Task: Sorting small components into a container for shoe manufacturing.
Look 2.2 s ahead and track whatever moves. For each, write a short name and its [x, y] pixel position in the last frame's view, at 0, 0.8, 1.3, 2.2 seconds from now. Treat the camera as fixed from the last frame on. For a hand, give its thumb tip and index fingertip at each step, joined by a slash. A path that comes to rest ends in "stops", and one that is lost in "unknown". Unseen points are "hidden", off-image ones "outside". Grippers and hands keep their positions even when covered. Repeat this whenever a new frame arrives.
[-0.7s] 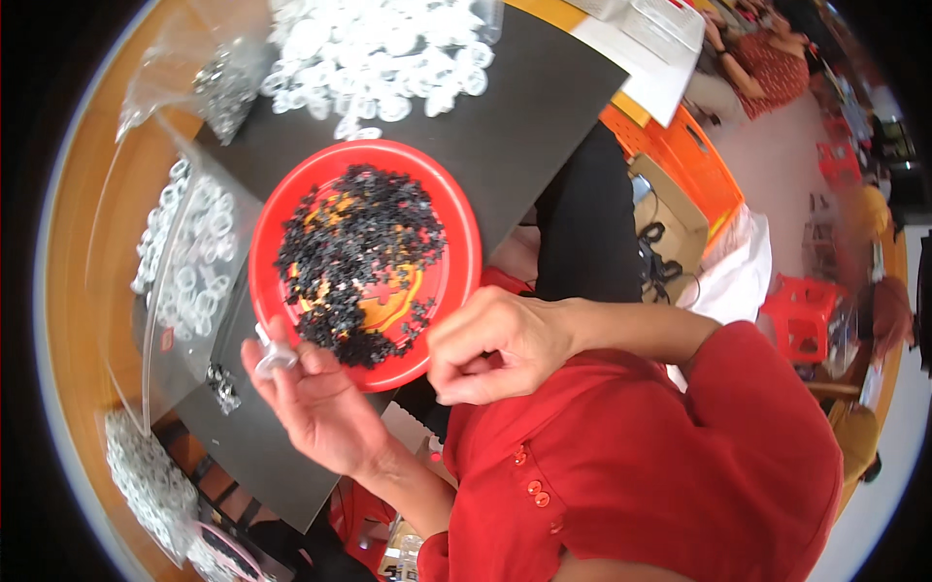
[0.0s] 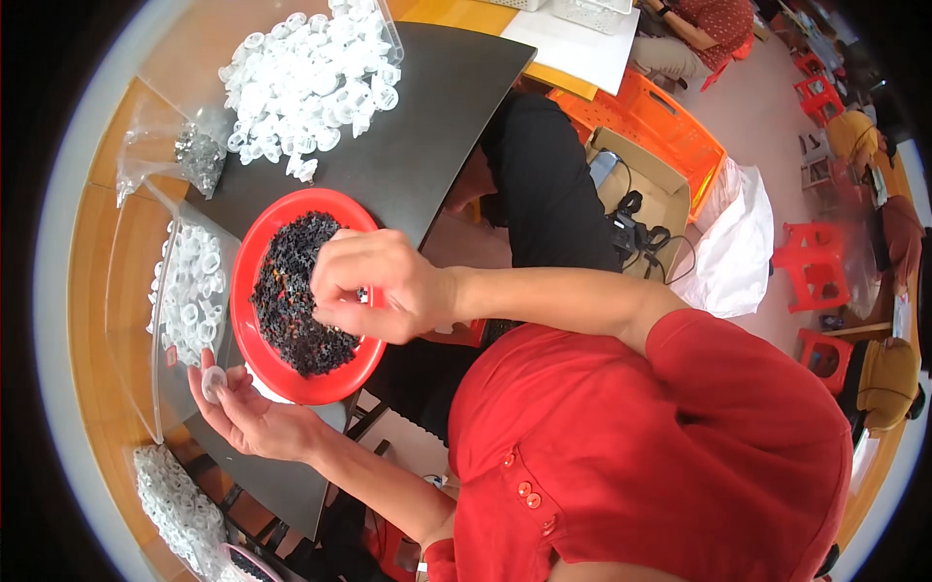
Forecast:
small round white plastic component: [214, 383] [247, 408] stops
left hand: [218, 388]/[198, 365] [246, 416]/[228, 398] stops
right hand: [329, 334]/[347, 320] [497, 240]/[485, 206] [513, 281]/[496, 239] [487, 274]/[495, 242]

